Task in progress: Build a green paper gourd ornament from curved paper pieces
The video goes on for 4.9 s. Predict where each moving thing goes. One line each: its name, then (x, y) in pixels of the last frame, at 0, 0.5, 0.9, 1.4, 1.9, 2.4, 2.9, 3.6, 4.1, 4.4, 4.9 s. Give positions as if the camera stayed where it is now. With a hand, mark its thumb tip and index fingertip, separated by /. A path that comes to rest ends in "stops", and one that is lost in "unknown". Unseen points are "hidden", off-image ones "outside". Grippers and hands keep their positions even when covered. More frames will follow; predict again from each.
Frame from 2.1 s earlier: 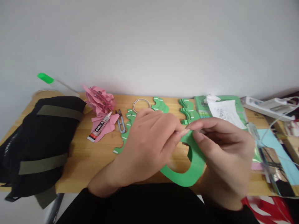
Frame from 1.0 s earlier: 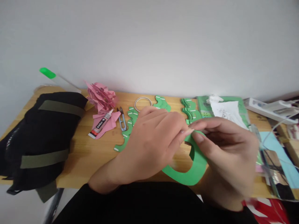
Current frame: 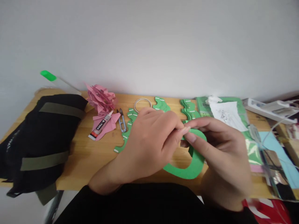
layered green paper gourd stack: (188, 154) (189, 156) (188, 160) (188, 161) (166, 143) (170, 177) (168, 168) (161, 149) (158, 152) (162, 151) (164, 153)
left hand: (183, 126)/(179, 137) (185, 127)/(179, 135) (187, 128)/(180, 138) (186, 129)/(179, 138) (166, 118)/(160, 125) (193, 161)/(208, 163) (191, 159)/(190, 153) (147, 157)/(143, 155) (155, 166)/(153, 151) (168, 174)/(164, 148) (174, 169)/(165, 137)
right hand: (185, 133)/(187, 130) (191, 130)/(187, 128) (188, 134)/(188, 130) (188, 135)/(188, 132) (181, 141)/(178, 137) (213, 187)/(208, 177) (221, 138)/(215, 139) (249, 110)/(235, 119) (174, 160)/(169, 151) (177, 155)/(173, 147) (176, 152)/(171, 144)

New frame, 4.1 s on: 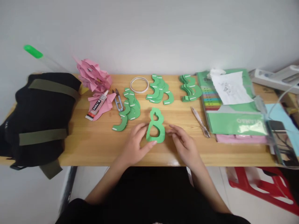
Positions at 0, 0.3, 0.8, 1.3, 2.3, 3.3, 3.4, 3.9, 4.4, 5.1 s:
layered green paper gourd stack: (156, 126) (160, 125) (162, 127) (161, 124) (159, 126) (158, 126) (157, 125) (162, 130) (170, 122) (172, 124)
left hand: (153, 139)/(151, 126) (167, 145)/(162, 121) (172, 140)/(163, 112) (172, 132)/(159, 110) (157, 119)/(158, 108) (152, 121)/(152, 117) (160, 128)/(153, 122) (164, 134)/(161, 125) (162, 139)/(167, 112) (165, 136)/(168, 114)
right hand: (173, 133)/(168, 125) (176, 127)/(172, 121) (175, 125)/(170, 119) (177, 124)/(172, 118) (165, 141)/(163, 127) (154, 161)/(151, 144) (166, 145)/(163, 137) (174, 133)/(169, 129) (182, 121)/(164, 113) (180, 121)/(167, 119)

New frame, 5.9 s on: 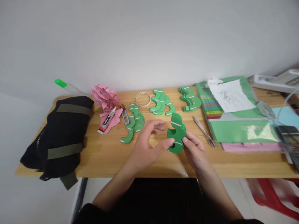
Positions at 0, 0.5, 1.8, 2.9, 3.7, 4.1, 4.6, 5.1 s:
left hand: (173, 140)/(168, 125) (182, 139)/(182, 127) (186, 141)/(188, 129) (182, 144)/(192, 128) (181, 139)/(185, 131) (179, 138)/(178, 121) (181, 138)/(177, 122) (180, 137)/(176, 123)
right hand: (181, 137)/(173, 133) (180, 142)/(179, 134) (185, 135)/(188, 132) (185, 135)/(190, 134) (187, 140)/(184, 133) (184, 138)/(182, 135) (186, 138)/(182, 137) (187, 137)/(185, 137)

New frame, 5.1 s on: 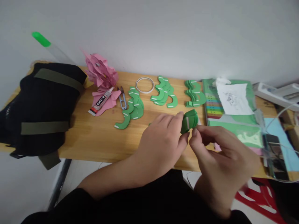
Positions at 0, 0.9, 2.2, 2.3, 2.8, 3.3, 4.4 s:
layered green paper gourd stack: (189, 122) (184, 127) (164, 145) (164, 145) (165, 132) (163, 138) (164, 141)
curved green paper piece with tape strips: (126, 114) (126, 114) (126, 114) (126, 114) (126, 115) (119, 122) (104, 111)
left hand: (186, 131)/(184, 116) (187, 135)/(187, 126) (168, 119)/(159, 130) (167, 118)/(158, 130) (127, 124)/(124, 123) (119, 130)/(116, 125) (81, 113)/(89, 115)
right hand: (194, 132)/(194, 132) (201, 129)/(205, 117) (162, 137)/(162, 134) (161, 136)/(160, 134) (167, 131)/(167, 126) (165, 141)/(163, 133) (138, 123)/(135, 119)

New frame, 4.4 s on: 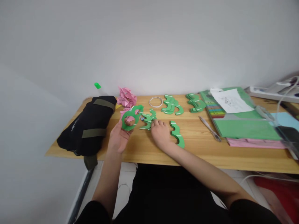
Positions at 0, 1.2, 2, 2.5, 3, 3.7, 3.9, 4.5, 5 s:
curved green paper piece with tape strips: (132, 118) (147, 125) (149, 130) stops
left hand: (121, 118)/(125, 119) (138, 127)/(138, 128) (172, 157)/(177, 152) (172, 157)/(176, 152) (171, 156)/(174, 150) stops
right hand: (155, 127)/(152, 126) (156, 133)/(161, 127) (177, 149)/(175, 148) (176, 149)/(174, 149) (178, 150)/(175, 150) (175, 148)/(175, 148) (174, 148)/(174, 148) (183, 157)/(181, 158) (181, 157)/(176, 155)

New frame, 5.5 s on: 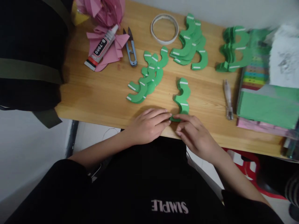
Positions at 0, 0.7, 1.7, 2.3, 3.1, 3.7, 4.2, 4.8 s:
curved green paper piece with tape strips: (142, 87) (142, 87) (142, 87) (141, 90) (197, 112) (190, 100) (186, 100) (185, 99)
left hand: (166, 127)/(170, 123) (165, 127)/(170, 123) (164, 118)/(168, 115) (132, 101)/(135, 94) (178, 135)/(179, 123) (173, 121)/(173, 114) stops
right hand: (178, 132)/(177, 133) (185, 128)/(185, 130) outside (217, 104)/(213, 103) (197, 127)/(195, 124) (190, 113)/(191, 113) (187, 113)/(187, 111) (184, 115)/(187, 109)

